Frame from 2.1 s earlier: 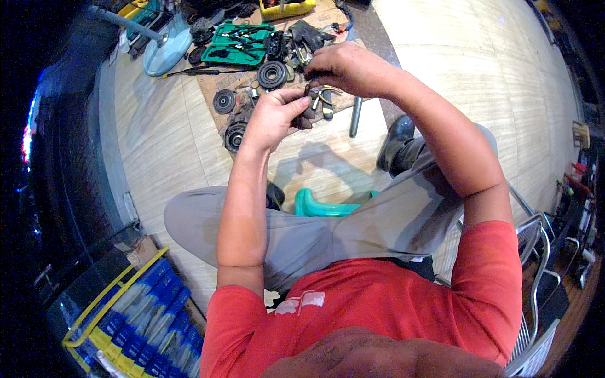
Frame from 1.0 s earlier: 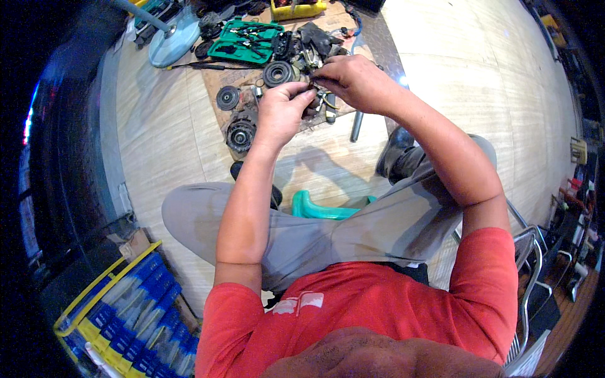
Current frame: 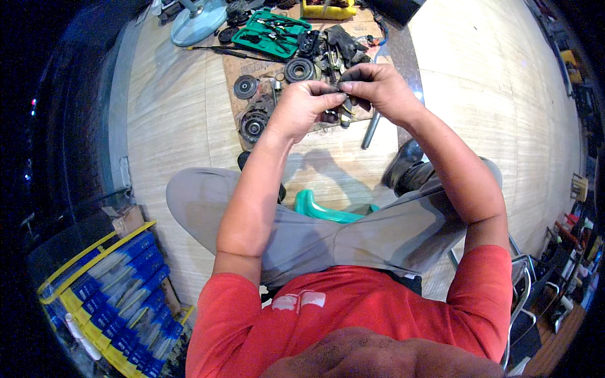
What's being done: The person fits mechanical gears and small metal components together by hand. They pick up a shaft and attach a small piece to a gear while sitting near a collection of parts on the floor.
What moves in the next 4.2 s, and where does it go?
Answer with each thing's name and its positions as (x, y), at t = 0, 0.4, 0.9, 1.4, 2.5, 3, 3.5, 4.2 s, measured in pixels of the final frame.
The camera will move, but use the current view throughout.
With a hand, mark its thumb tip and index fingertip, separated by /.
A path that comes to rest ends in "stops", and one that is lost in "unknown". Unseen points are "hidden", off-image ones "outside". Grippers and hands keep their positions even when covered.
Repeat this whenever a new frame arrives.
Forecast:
small dark slender metal part with wire: (339, 90) (342, 86) (342, 82) (345, 87) (315, 77) (342, 92) (352, 95) (349, 100)
left hand: (342, 94)/(343, 95) (342, 92)/(352, 95) (347, 94)/(347, 91) (348, 98)/(353, 99) (313, 73)/(318, 73) (341, 99)/(340, 96) (345, 112)/(344, 109) (339, 112)/(333, 106)
right hand: (343, 88)/(341, 84) (344, 79)/(341, 76) (344, 78)/(344, 79) (342, 75)/(344, 76) (336, 96)/(335, 89) (351, 101)/(351, 91) (364, 94)/(373, 82) (363, 97)/(366, 90)

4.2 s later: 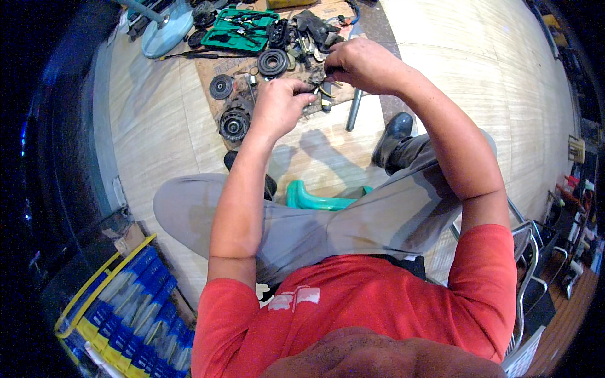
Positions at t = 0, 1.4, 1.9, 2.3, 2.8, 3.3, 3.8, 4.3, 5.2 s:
small dark slender metal part with wire: (320, 84) (315, 76) (317, 84) (312, 77) (299, 66) (302, 67) (306, 73) (307, 76) (317, 73)
left hand: (311, 97)/(305, 92) (308, 88)/(302, 82) (314, 94)/(317, 88) (312, 84)/(312, 77) (299, 71)/(301, 68) (301, 75)/(301, 70) (303, 74)/(307, 74) (306, 78)/(314, 78) (318, 87)/(329, 84)
right hand: (334, 79)/(336, 71) (329, 69)/(331, 63) (325, 83)/(326, 76) (319, 76)/(319, 68) (309, 69)/(308, 60) (310, 69)/(309, 63) (309, 69)/(306, 66) (308, 71)/(306, 71) (311, 55)/(311, 56)

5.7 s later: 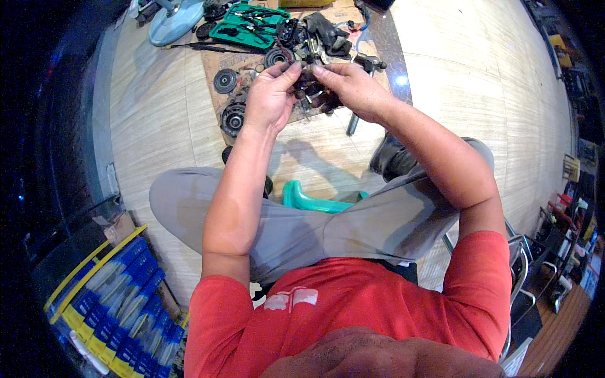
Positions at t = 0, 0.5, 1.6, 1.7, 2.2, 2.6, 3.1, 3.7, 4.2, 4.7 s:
small dark slender metal part with wire: (299, 68) (294, 64) (323, 79) (323, 79) (326, 86) (327, 86) (326, 79) (323, 78) (328, 88) (309, 71)
left hand: (296, 63)/(304, 62) (296, 66)/(301, 63) (320, 99)/(313, 94) (320, 99)/(312, 94) (318, 102)/(313, 98) (321, 100)/(319, 99) (321, 89)/(320, 87) (316, 86)/(314, 84) (324, 100)/(324, 95) (304, 78)/(304, 74)
right hand: (311, 72)/(308, 82) (319, 82)/(319, 76) (337, 83)/(340, 74) (338, 81)/(341, 71) (341, 82)/(340, 74) (339, 83)/(343, 76) (340, 81)/(336, 71) (337, 82)/(343, 77) (334, 81)/(336, 73) (319, 80)/(321, 75)

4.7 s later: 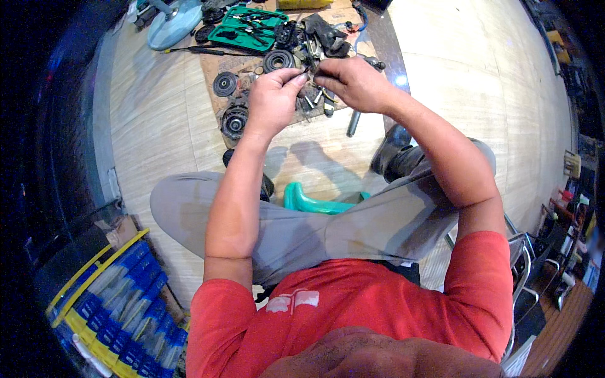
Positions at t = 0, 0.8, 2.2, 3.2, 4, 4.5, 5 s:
small dark slender metal part with wire: (308, 73) (300, 77) (315, 76) (316, 74) (317, 86) (321, 81) (321, 80)
left hand: (303, 79)/(303, 76) (298, 77)/(299, 78) (311, 82)/(314, 78) (312, 77)/(319, 76) (309, 89)/(321, 93) (317, 89)/(314, 84) (314, 85)/(323, 89)
right hand: (318, 81)/(320, 76) (333, 101)/(337, 90) (321, 68)/(318, 73) (334, 54)/(322, 58) (325, 82)/(322, 77) (324, 78)/(325, 82) (324, 69)/(322, 71)

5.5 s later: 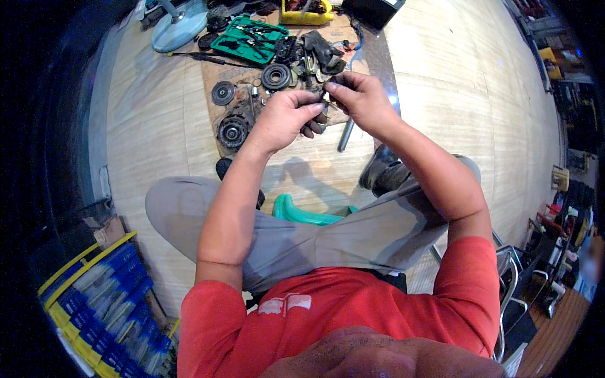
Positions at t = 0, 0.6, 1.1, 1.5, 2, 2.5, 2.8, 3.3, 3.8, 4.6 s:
small dark slender metal part with wire: (324, 96) (325, 94) (326, 93) (324, 93) (327, 93) (324, 96) (323, 94) (325, 97) (323, 119) (325, 117)
left hand: (321, 105)/(325, 107) (320, 102)/(331, 109) (324, 103)/(327, 105) (323, 104)/(323, 104) (324, 103)/(334, 106) (326, 107)/(321, 106) (327, 104)/(332, 110) (328, 108)/(329, 111) (322, 100)/(332, 91) (323, 100)/(326, 95)
right hand: (328, 87)/(326, 91) (330, 90)/(326, 91) (330, 90)/(331, 91) (330, 88)/(332, 91) (333, 87)/(330, 93) (329, 91)/(330, 93) (330, 91)/(329, 91) (330, 91)/(331, 88) (325, 112)/(324, 116) (325, 114)/(327, 111)

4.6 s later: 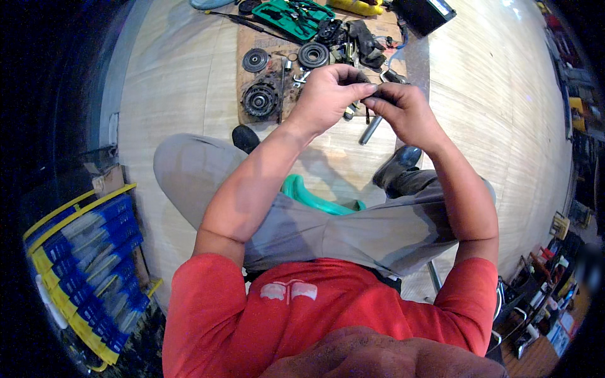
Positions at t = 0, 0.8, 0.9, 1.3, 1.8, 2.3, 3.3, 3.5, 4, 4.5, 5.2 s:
left hand: (371, 89)/(374, 84) (371, 87)/(372, 86) (371, 87)/(376, 84) (368, 84)/(368, 84) (367, 82)/(370, 81) (371, 84)/(369, 84) (367, 83)/(365, 84) (366, 82)/(362, 84) (361, 78)/(363, 80) (361, 75)/(368, 81) (364, 79)/(356, 82)

